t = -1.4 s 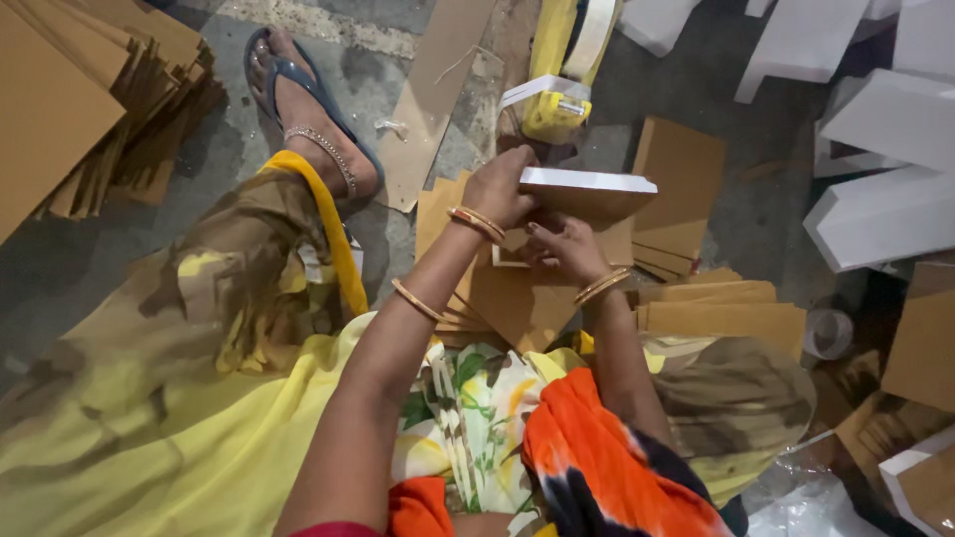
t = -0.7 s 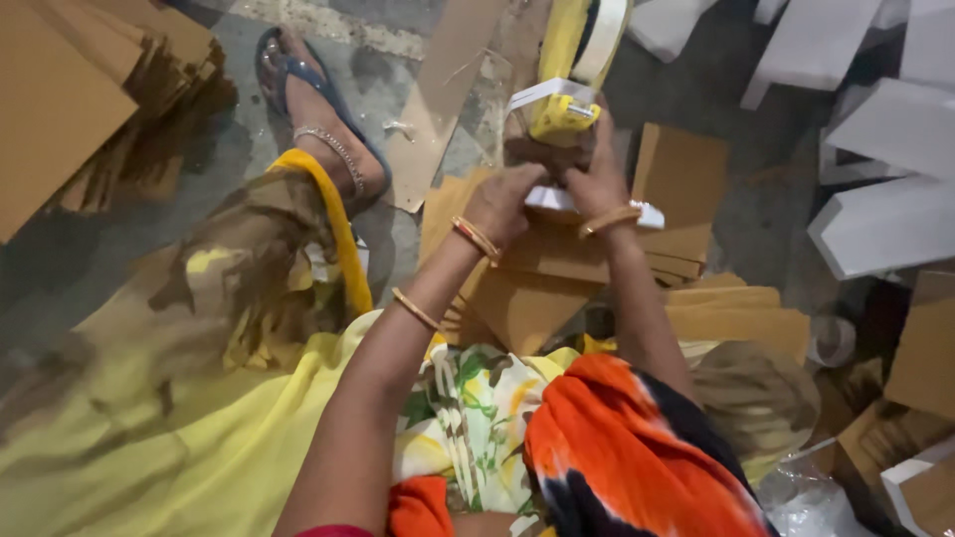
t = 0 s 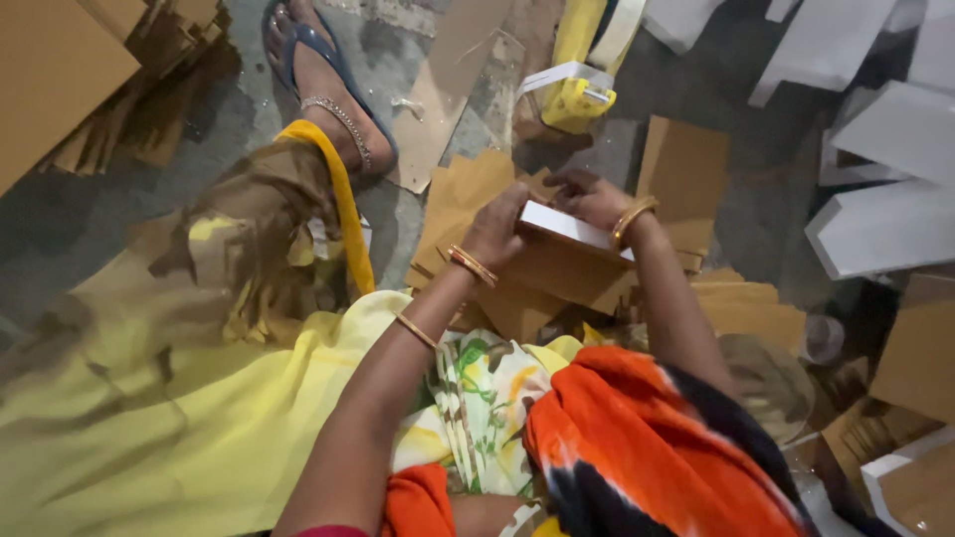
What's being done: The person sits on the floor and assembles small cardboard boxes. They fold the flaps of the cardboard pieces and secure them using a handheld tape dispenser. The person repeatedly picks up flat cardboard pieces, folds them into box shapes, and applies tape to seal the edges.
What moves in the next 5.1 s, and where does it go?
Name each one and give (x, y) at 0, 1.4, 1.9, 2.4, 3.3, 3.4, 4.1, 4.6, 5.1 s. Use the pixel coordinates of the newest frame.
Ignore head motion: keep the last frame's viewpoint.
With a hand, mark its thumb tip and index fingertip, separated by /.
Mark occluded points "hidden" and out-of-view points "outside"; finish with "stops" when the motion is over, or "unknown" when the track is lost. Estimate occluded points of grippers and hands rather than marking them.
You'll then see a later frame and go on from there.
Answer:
white L-shaped foam piece lined with cardboard: (570, 251) (504, 204) (505, 198) (520, 182) (510, 176) (509, 195) (515, 224) (562, 234) (579, 205)
left hand: (522, 228)/(535, 198) (513, 190)/(527, 158) (517, 187)/(531, 155) (526, 169)/(546, 136) (527, 170)/(545, 138) (527, 187)/(548, 159) (530, 207)/(546, 189) (501, 202)/(520, 182) (520, 177)/(534, 151)
right hand: (557, 205)/(551, 183) (639, 173)/(654, 151) (606, 113)/(602, 115) (565, 186)/(568, 190) (577, 131)/(600, 74) (572, 159)/(592, 105) (569, 238)/(574, 204) (614, 98)/(607, 95) (547, 198)/(547, 194)

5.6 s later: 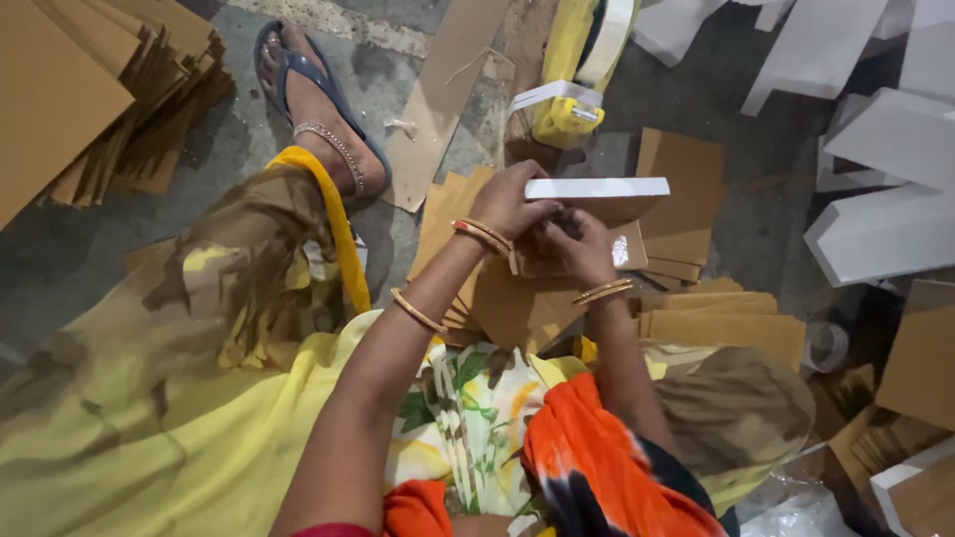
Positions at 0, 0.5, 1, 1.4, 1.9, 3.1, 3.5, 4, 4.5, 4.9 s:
white L-shaped foam piece lined with cardboard: (589, 216) (575, 228) (566, 275) (567, 275) (578, 285) (699, 204) hidden hidden hidden hidden
white L-shaped foam piece: (898, 137) (898, 137) (898, 137) (898, 137) (898, 137) (898, 137) (898, 137) (898, 137) (817, 145) (520, 279)
brown cardboard sheet: hidden hidden hidden hidden hidden (529, 277) (529, 277) (529, 277) (529, 277) (498, 242)
left hand: (554, 206)/(541, 184) (519, 208)/(540, 171) (519, 251)/(538, 226) (524, 257)/(532, 217) (524, 258)/(543, 236) (521, 256)/(514, 228) (497, 262)/(499, 239) (502, 297)/(517, 222) (492, 292)/(522, 210) (477, 228)/(483, 190)
right hand: (543, 221)/(542, 214) (569, 144)/(603, 86) (550, 202)/(566, 150) (547, 215)/(548, 181) (552, 213)/(552, 190) (711, 219)/(744, 196) (545, 205)/(569, 97) outside (781, 242)/(828, 228) (488, 370)/(487, 347)

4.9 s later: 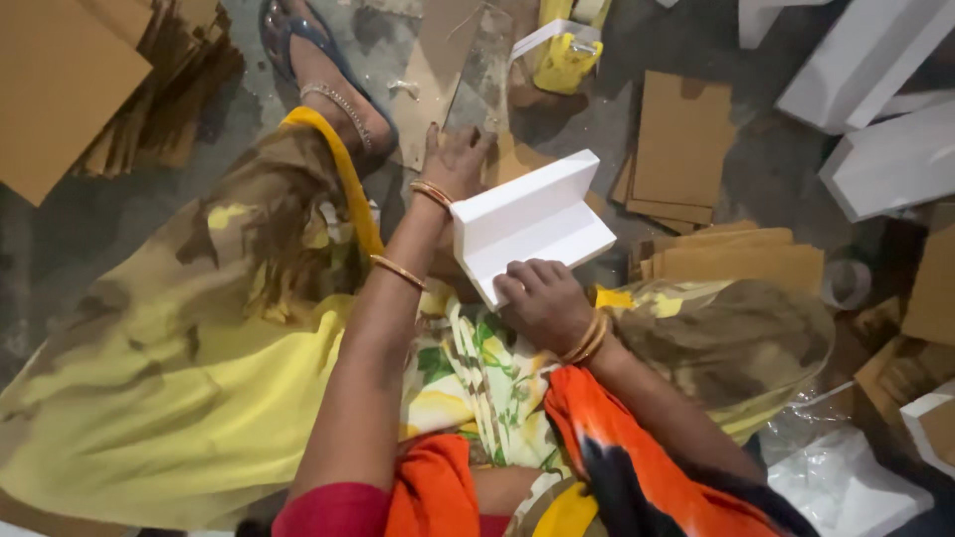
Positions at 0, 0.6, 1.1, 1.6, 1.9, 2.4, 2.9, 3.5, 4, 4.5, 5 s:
white L-shaped foam piece: (533, 227) (544, 234) (524, 239) (511, 256) (520, 228) (516, 210) (522, 204) (517, 206) (520, 197) stops
brown cardboard sheet: (507, 179) (509, 180) (526, 184) (527, 221) (514, 277) (513, 160) (520, 148) (519, 152) (520, 145) (513, 142) (521, 142)
left hand: (487, 177)/(490, 137) (509, 178)/(524, 153) (496, 173)/(499, 148) (498, 242)/(496, 213) (494, 223)/(495, 193) (493, 197)/(492, 157) (500, 186)/(473, 123) (475, 174)/(467, 159) (484, 171)/(466, 150) (480, 164)/(465, 146) (528, 183)/(515, 145)
right hand: (505, 306)/(502, 281) (496, 296)/(502, 238) (480, 286)/(497, 249) (475, 302)/(474, 257) (556, 246)/(572, 216) (547, 207)/(564, 176) (576, 180)/(604, 140) (576, 174)/(589, 152) (590, 169)/(588, 148) (586, 167)/(584, 150) (577, 164)/(575, 148)

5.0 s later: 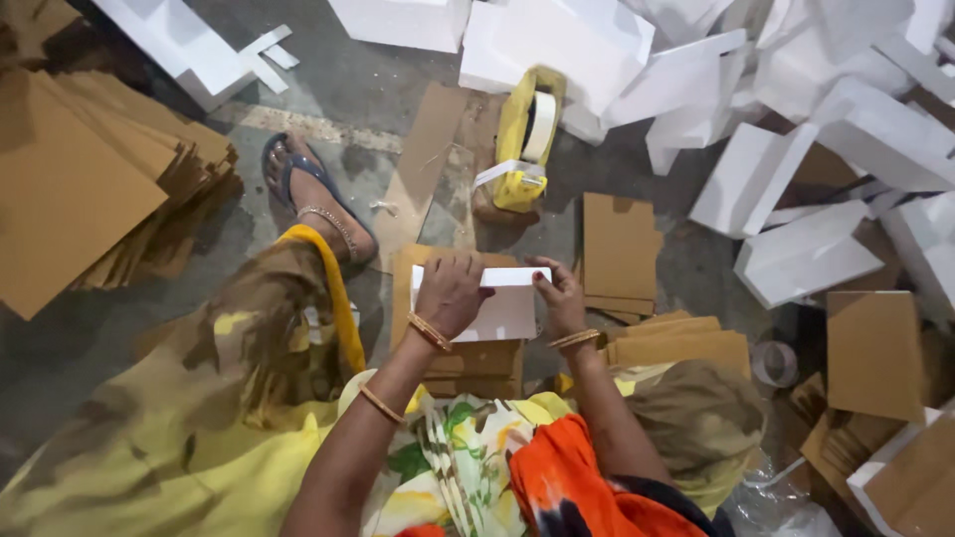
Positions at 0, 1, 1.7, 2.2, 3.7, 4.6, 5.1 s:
small brown cardboard sheet: (619, 248) (619, 248) (625, 245) (637, 254) (487, 326) stops
left hand: (493, 293)/(480, 261) (496, 301)/(483, 277) (495, 305)/(482, 280) (495, 298)/(481, 274) (500, 292)/(492, 276) (486, 301)/(480, 271) (480, 297)/(480, 269)
right hand: (535, 273)/(532, 259) (586, 257)/(632, 251) (586, 247)/(626, 246) (654, 206)/(646, 222) (486, 376)/(469, 327) (559, 276)/(545, 252) (524, 295)/(529, 270)

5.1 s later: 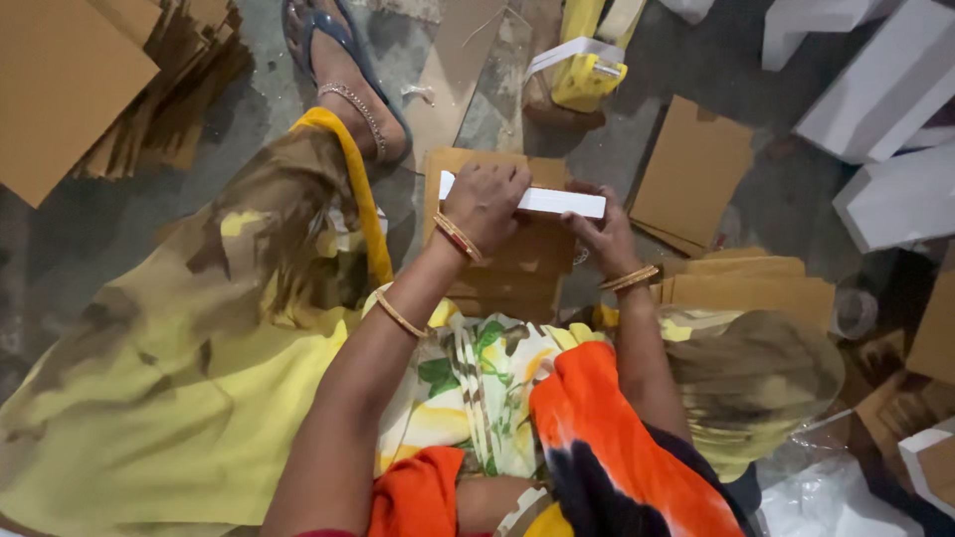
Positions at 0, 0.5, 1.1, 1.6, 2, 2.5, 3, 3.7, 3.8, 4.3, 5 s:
white L-shaped foam piece: (525, 206) (518, 201) (533, 192) (541, 192) (540, 192) (542, 190) (546, 185) (536, 153) (535, 150) (536, 140) (533, 141)
small brown cardboard sheet: (519, 239) (505, 237) (517, 230) (529, 229) (529, 228) (537, 227) (546, 222) (535, 193) (526, 190) (534, 186) (528, 190)
stack of brown cardboard sheets: (495, 246) (495, 246) (495, 246) (495, 246) (495, 246) (495, 246) (507, 243) (522, 222) (512, 229) stops
left hand: (516, 213)/(520, 181) (453, 202)/(455, 172) (477, 203)/(458, 175) (496, 210)/(468, 175) (496, 195)/(496, 167) (522, 191)/(528, 169) (527, 183)/(535, 164) (514, 157)/(523, 132) (516, 158)/(523, 134) (516, 145)/(523, 129) (516, 153)/(522, 127)
right hand: (567, 215)/(576, 187) (565, 225)/(576, 206) (583, 209)/(601, 187) (584, 213)/(597, 196) (591, 211)/(600, 184) (565, 271)/(586, 256) (463, 303)/(462, 262) (494, 253)/(502, 239) (568, 175)/(569, 171) (621, 115)/(620, 116) (587, 182)/(613, 157)

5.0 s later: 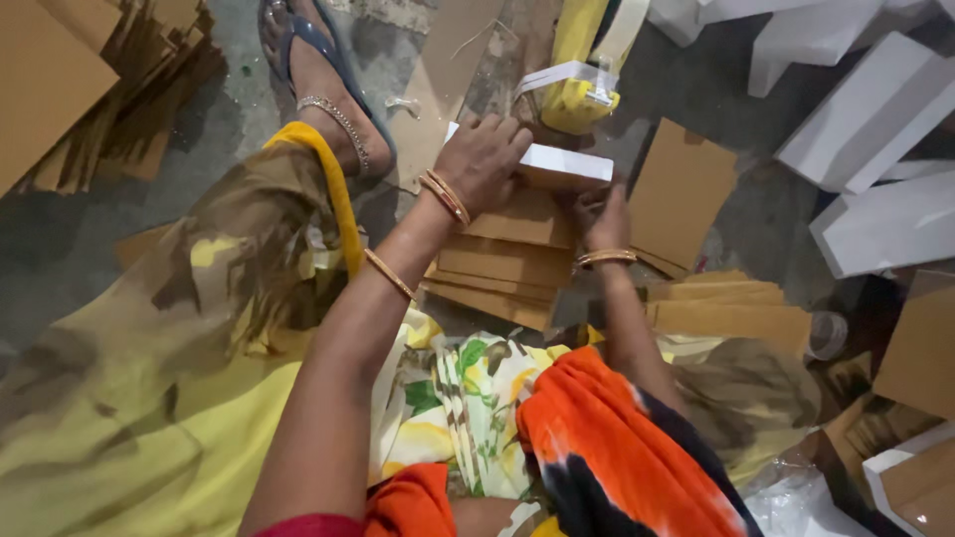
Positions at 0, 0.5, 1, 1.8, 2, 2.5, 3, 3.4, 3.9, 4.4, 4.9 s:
white L-shaped foam piece: (530, 160) (530, 162) (538, 207) (538, 204) (547, 205) (558, 209) (602, 206) (608, 207) (609, 203) (590, 218) (587, 217)
small brown cardboard sheet: (522, 209) (528, 209) (526, 248) (530, 248) (532, 245) (544, 248) (593, 243) (607, 244) (582, 244) (562, 254) (563, 255)
left hand: (513, 173)/(520, 148) (509, 165)/(520, 148) (509, 215)/(527, 187) (501, 196)/(520, 176) (480, 194)/(499, 175) (484, 193)/(504, 174) (545, 191)/(552, 162) (554, 205)/(554, 172) (544, 199)/(553, 166) (518, 221)/(535, 186) (511, 229)/(524, 186)
right hand: (581, 201)/(608, 177) (602, 125)/(627, 78) (583, 196)/(589, 148) (595, 241)/(591, 206) (603, 237)/(599, 195) (624, 62)/(618, 64) (543, 219)/(544, 209) (539, 226)/(539, 220) (597, 121)/(639, 67) (571, 152)/(603, 110) (535, 170)/(533, 139)

